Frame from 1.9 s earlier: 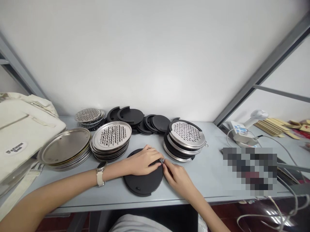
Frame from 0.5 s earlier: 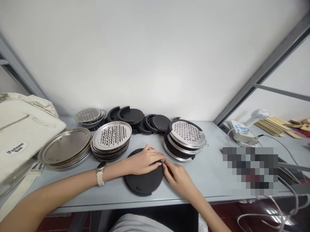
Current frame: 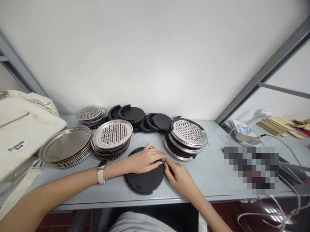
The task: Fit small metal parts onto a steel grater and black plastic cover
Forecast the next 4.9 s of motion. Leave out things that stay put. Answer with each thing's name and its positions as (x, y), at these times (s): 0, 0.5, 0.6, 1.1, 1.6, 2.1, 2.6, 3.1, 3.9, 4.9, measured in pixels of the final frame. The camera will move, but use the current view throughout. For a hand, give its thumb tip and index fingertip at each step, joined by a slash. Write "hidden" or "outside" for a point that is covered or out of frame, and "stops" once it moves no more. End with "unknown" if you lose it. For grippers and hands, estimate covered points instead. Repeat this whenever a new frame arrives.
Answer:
left hand: (162, 163)/(170, 159) (162, 164)/(170, 156) (162, 163)/(169, 158) (162, 163)/(167, 161) (162, 162)/(166, 161) (162, 163)/(165, 162) (163, 163)/(163, 162) (162, 163)/(161, 162) (162, 163)/(162, 163) (163, 170)/(166, 162)
right hand: (166, 165)/(162, 165) (167, 165)/(168, 171) (168, 165)/(170, 171) (166, 163)/(164, 166) (166, 163)/(165, 167) (166, 164)/(165, 168) (165, 164)/(166, 170) (166, 164)/(166, 169) (167, 162)/(166, 163) (166, 160)/(164, 166)

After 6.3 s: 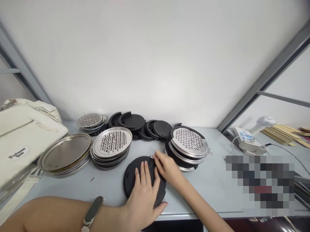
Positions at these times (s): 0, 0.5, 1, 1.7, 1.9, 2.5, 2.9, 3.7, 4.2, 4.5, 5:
round black plastic cover with blue sticker: (144, 182) (141, 185) stops
left hand: (164, 202)/(157, 171) (153, 211)/(152, 174) (153, 227)/(151, 176) (143, 171)/(152, 157) (153, 176)/(154, 157) (144, 177)/(151, 155) (145, 176)/(152, 157) (145, 178)/(153, 165) (146, 176)/(152, 164) (145, 176)/(151, 161) (146, 176)/(152, 161)

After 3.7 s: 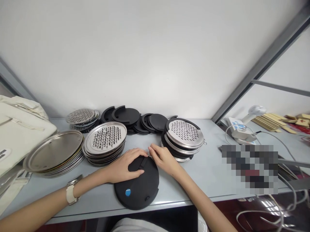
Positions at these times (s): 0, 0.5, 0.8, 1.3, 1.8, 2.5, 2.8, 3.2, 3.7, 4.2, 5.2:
left hand: (142, 171)/(149, 158) (142, 169)/(148, 157) (142, 169)/(146, 154) (142, 169)/(148, 154) (143, 169)/(149, 152) (143, 170)/(148, 152) (142, 170)/(148, 152) (142, 170)/(149, 152) (141, 170)/(149, 153) (142, 170)/(149, 156) (143, 170)/(149, 152)
right hand: (150, 148)/(154, 157) (150, 151)/(149, 152) (149, 155)/(148, 155) (150, 152)/(151, 155) (149, 152)/(151, 157) (149, 153)/(151, 158) (151, 155)/(152, 159) (150, 154)/(151, 159) (150, 156)/(149, 155) (150, 153)/(152, 157) (150, 152)/(153, 159)

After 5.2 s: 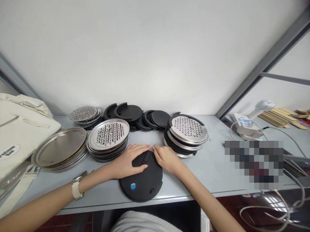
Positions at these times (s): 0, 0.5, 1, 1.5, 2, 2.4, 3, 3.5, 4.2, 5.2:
right hand: (153, 148)/(156, 155) (152, 149)/(155, 156) (152, 149)/(154, 157) (152, 150)/(154, 157) (152, 150)/(154, 157) (152, 151)/(155, 159) (153, 151)/(155, 159) (152, 149)/(155, 160) (152, 150)/(154, 159) (156, 155)/(161, 164)

